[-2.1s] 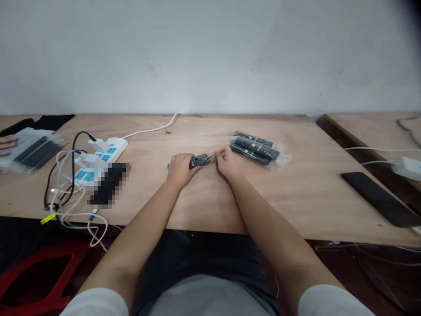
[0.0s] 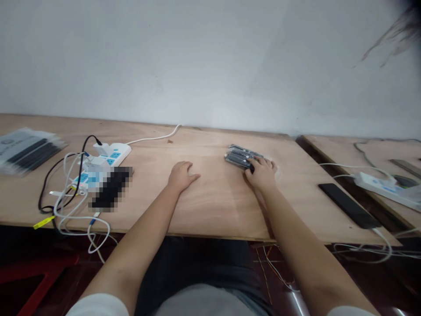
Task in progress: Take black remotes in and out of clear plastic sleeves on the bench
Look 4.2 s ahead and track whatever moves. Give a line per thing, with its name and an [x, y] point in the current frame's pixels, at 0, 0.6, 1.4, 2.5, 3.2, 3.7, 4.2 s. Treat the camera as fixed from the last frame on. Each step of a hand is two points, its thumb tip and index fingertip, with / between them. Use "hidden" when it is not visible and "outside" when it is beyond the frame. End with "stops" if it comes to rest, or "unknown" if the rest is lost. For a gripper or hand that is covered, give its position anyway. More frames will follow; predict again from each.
right hand: [248, 167]/[247, 158] [210, 174]/[211, 165] stops

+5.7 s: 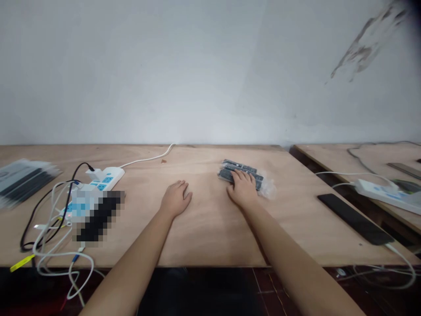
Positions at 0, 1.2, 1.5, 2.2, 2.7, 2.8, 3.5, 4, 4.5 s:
black remote control: [239, 179] [200, 188] [201, 190] [197, 190] [195, 190] [196, 190] [195, 191] [196, 192] [199, 191]
clear plastic sleeve: [246, 182] [207, 190] [208, 191] [200, 191] [197, 190] [197, 190] [193, 191] [192, 190] [190, 189]
left hand: [191, 193]/[189, 184] [182, 184]/[185, 190] [185, 185]/[182, 194] [178, 184]/[175, 192] [174, 183]/[173, 189] [176, 184]/[172, 185] [175, 186]/[173, 185] [176, 186]/[172, 184] [168, 186]/[166, 183]
right hand: [231, 184]/[230, 172] [206, 193]/[199, 185] [203, 195]/[196, 188] [223, 187]/[225, 197] [216, 189]/[213, 189] [216, 190]/[212, 189] [213, 194]/[213, 189] [212, 194]/[214, 195] [214, 192]/[218, 194]

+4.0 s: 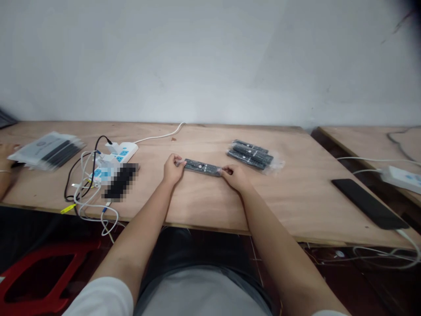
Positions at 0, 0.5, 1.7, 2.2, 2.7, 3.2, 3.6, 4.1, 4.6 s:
clear plastic sleeve: [199, 167] [197, 165] [174, 163] [172, 162] [172, 162] [172, 162] [173, 163] [162, 149] [159, 149]
left hand: [185, 162]/[181, 160] [177, 161]/[175, 158] [155, 169]/[153, 160] [135, 180]/[127, 174] [134, 180]/[126, 177] [142, 179]/[135, 175] [173, 174]/[166, 164] [168, 154]/[158, 149] [188, 173]/[183, 161]
right hand: [218, 170]/[221, 172] [221, 169]/[224, 171] [222, 167]/[221, 166] [222, 168]/[222, 166] [222, 168]/[221, 166] [223, 167]/[222, 166] [227, 166]/[225, 164] [226, 165]/[226, 164] [229, 165]/[230, 166]

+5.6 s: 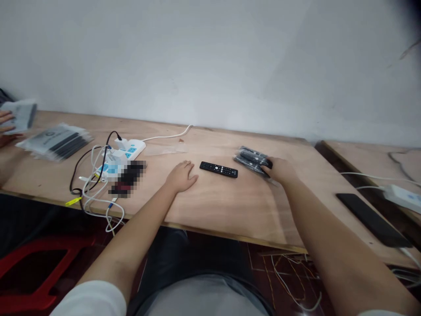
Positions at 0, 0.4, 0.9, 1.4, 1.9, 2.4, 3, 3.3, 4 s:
black remote control: [257, 158] [258, 156] [222, 165] [218, 171] [217, 172] [219, 171] [216, 172] [215, 169] [219, 170]
clear plastic sleeve: [261, 160] [262, 157] [227, 167] [222, 172] [220, 172] [217, 171] [214, 171] stops
left hand: [197, 176]/[193, 165] [197, 175]/[194, 165] [193, 166]/[195, 167] [195, 161]/[197, 172] [197, 164]/[194, 172] [199, 166]/[194, 170] [196, 165]/[187, 168] [194, 164]/[186, 167] [196, 167]/[194, 168]
right hand: [262, 165]/[265, 161] [262, 158]/[269, 153] [228, 170]/[231, 164] [222, 178]/[226, 168] [230, 172]/[233, 164] stops

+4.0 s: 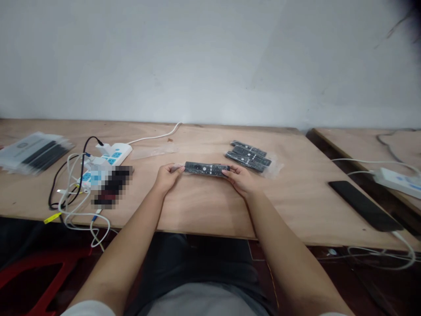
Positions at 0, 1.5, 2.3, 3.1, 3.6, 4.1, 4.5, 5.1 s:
black remote control: [208, 169] [216, 167] [207, 172] stops
black remote control: [245, 162] [245, 162] [245, 162] [245, 162] [245, 162] [245, 161] [247, 162] [221, 154]
clear plastic sleeve: [203, 169] [155, 153] [159, 153] stops
clear plastic sleeve: [251, 163] [251, 163] [251, 163] [251, 163] [251, 163] [250, 163] [251, 163] [225, 155]
left hand: [185, 167]/[184, 169] [138, 149]/[123, 146] [200, 178]/[200, 169] [199, 178]/[194, 168] [198, 178]/[194, 165] [199, 178]/[192, 165] [199, 176]/[192, 165] [189, 161]/[187, 162]
right hand: [222, 171]/[222, 164] [234, 160]/[232, 159] [224, 169]/[224, 166] [224, 169]/[225, 164] [224, 169]/[226, 162] [246, 168]/[246, 159] [251, 167]/[250, 159] [235, 161]/[228, 153]

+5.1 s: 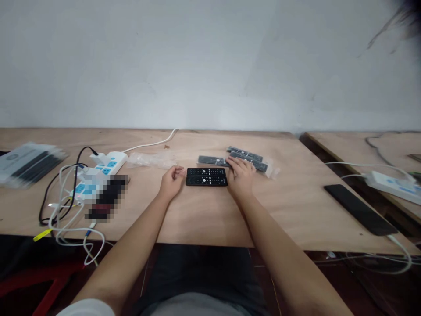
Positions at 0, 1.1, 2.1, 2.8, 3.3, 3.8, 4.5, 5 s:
black remote control: [218, 161] [198, 172] [206, 172] [213, 170] [211, 169] [212, 167] [211, 162] [206, 162]
clear plastic sleeve: [222, 162] [202, 172] [202, 172] [194, 170] [160, 156] [153, 150] [152, 155] [152, 155]
left hand: [185, 169]/[184, 170] [183, 170]/[180, 169] [181, 169]/[179, 167] [173, 166]/[167, 164] [139, 157]/[133, 156] [153, 157]/[138, 148] [201, 181]/[199, 168] [201, 179]/[198, 169]
right hand: [232, 168]/[225, 160] [228, 168]/[225, 172] [227, 169]/[224, 171] [230, 167]/[231, 166] [230, 167]/[229, 165] [228, 168]/[227, 164] [225, 168]/[224, 164] [220, 167]/[218, 163]

